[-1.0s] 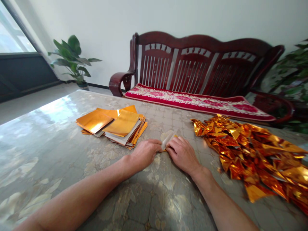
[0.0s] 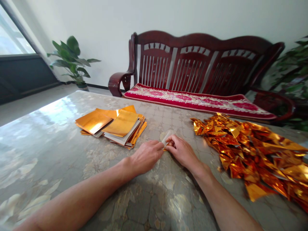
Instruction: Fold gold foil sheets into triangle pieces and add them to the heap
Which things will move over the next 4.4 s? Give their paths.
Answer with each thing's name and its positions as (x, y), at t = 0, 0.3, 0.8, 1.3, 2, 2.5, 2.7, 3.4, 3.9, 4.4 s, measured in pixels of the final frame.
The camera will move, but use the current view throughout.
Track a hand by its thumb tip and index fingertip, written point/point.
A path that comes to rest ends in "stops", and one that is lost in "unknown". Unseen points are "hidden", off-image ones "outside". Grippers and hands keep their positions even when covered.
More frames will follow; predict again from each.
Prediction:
gold foil sheet: (167, 141) (167, 140) (167, 141) (168, 141) (172, 148) (172, 149) (171, 149) (171, 155) stops
left hand: (159, 155)/(159, 158) (161, 153)/(162, 155) (162, 156)/(165, 155) (164, 156)/(165, 156) (168, 162)/(171, 162) (171, 157)/(171, 156) (172, 158)/(173, 153) (170, 157)/(171, 149) (170, 158)/(171, 149) (168, 157)/(169, 150)
right hand: (168, 145)/(167, 143) (167, 146)/(167, 143) (172, 145)/(169, 142) (171, 144)/(173, 143) (179, 141)/(180, 140) (176, 144)/(177, 138) (175, 144)/(175, 140) (173, 147)/(170, 145) (173, 148)/(170, 145) (172, 148)/(171, 150)

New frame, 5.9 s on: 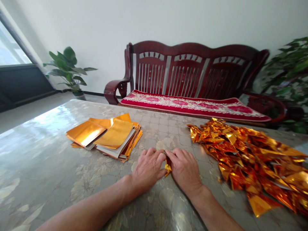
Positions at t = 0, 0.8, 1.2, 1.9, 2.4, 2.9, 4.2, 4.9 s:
gold foil sheet: (167, 167) (167, 167) (167, 167) (168, 166) (168, 166) (166, 159) (161, 157) (162, 159)
left hand: (166, 169)/(165, 160) (166, 169)/(166, 159) (166, 169)/(165, 160) (166, 169)/(166, 153) (168, 168)/(169, 159) (164, 169)/(168, 165) (156, 158)/(155, 149) (156, 157)/(154, 155)
right hand: (170, 157)/(167, 153) (169, 157)/(167, 154) (170, 157)/(167, 156) (173, 160)/(168, 159) (178, 162)/(171, 165) (176, 165)/(172, 171) (166, 160)/(164, 145) (168, 158)/(165, 153)

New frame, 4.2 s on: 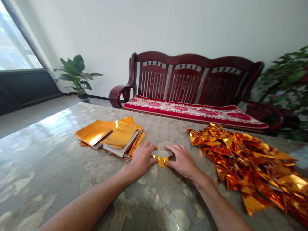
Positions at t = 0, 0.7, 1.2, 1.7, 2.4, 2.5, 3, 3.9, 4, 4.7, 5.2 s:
gold foil sheet: (162, 158) (163, 160) (163, 161) (163, 162) (164, 162) (164, 160) (168, 151) (165, 166) (165, 166) (166, 165) (163, 155)
left hand: (157, 159)/(156, 151) (157, 158)/(156, 156) (158, 157)/(155, 160) (158, 158)/(155, 158) (158, 161)/(158, 159) (161, 161)/(160, 161) (159, 153)/(163, 153) (163, 156)/(164, 154) (163, 155)/(163, 157) (167, 156)/(162, 157) (157, 148)/(155, 151)
right hand: (167, 161)/(165, 147) (169, 160)/(166, 155) (168, 158)/(166, 159) (168, 158)/(170, 160) (173, 160)/(171, 153) (173, 159)/(172, 153) (170, 154)/(171, 156) (168, 156)/(167, 163) (166, 156)/(166, 163) (167, 155)/(165, 160) (167, 156)/(169, 147)

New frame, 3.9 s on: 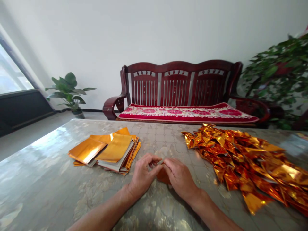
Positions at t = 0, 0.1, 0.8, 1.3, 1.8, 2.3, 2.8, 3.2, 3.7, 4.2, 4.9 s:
gold foil sheet: (163, 174) (162, 174) (164, 174) (159, 163) (160, 163) (160, 163) (159, 163) (159, 161) (160, 160) (163, 164) (162, 164)
left hand: (160, 164)/(161, 162) (159, 163)/(159, 166) (162, 163)/(159, 166) (153, 157)/(151, 160) (157, 160)/(156, 158) (158, 160)/(157, 159) (155, 158)/(155, 162) (154, 156)/(153, 160) (155, 157)/(154, 161) (157, 164)/(157, 164) (154, 162)/(155, 163)
right hand: (164, 163)/(164, 171) (163, 163)/(164, 171) (164, 163)/(162, 168) (164, 163)/(165, 154) (166, 161)/(164, 156) (168, 160)/(166, 161) (167, 158)/(166, 161) (170, 156)/(165, 154) (168, 158)/(166, 155) (171, 160)/(171, 161) (173, 163)/(169, 163)

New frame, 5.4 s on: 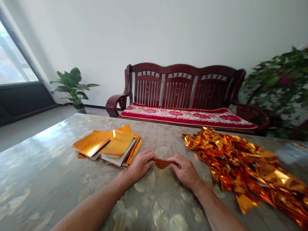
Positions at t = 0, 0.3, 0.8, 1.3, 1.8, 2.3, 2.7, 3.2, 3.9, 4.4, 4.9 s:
left hand: (154, 161)/(158, 162) (155, 162)/(160, 162) (154, 164)/(156, 165) (153, 163)/(156, 166) (153, 162)/(155, 165) (153, 163)/(154, 166) (154, 163)/(154, 167) (157, 164)/(158, 166) (158, 164)/(161, 167) (159, 166)/(160, 169) (157, 163)/(159, 158)
right hand: (171, 163)/(166, 163) (171, 163)/(165, 161) (170, 164)/(164, 162) (170, 166)/(163, 165) (170, 166)/(162, 164) (171, 166)/(163, 165) (170, 166)/(163, 165) (168, 166)/(162, 165) (166, 167)/(162, 167) (166, 167)/(161, 167) (167, 166)/(163, 156)

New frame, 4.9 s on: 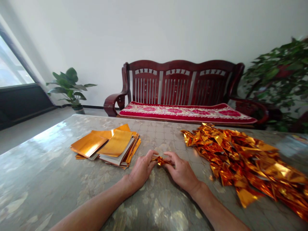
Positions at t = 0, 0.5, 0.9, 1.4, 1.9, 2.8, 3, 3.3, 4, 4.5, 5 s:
left hand: (156, 161)/(159, 155) (157, 159)/(153, 162) (157, 160)/(155, 163) (156, 160)/(155, 163) (157, 162)/(156, 165) (158, 164)/(158, 169) (159, 166)/(158, 170) (160, 169)/(158, 174) (158, 161)/(160, 162) (159, 163)/(159, 165) (158, 162)/(157, 168)
right hand: (167, 163)/(163, 154) (167, 160)/(162, 156) (166, 160)/(161, 158) (166, 159)/(162, 160) (166, 160)/(160, 159) (164, 162)/(160, 168) (166, 163)/(163, 171) (168, 166)/(165, 175) (166, 161)/(160, 159) (165, 161)/(159, 162) (164, 161)/(159, 163)

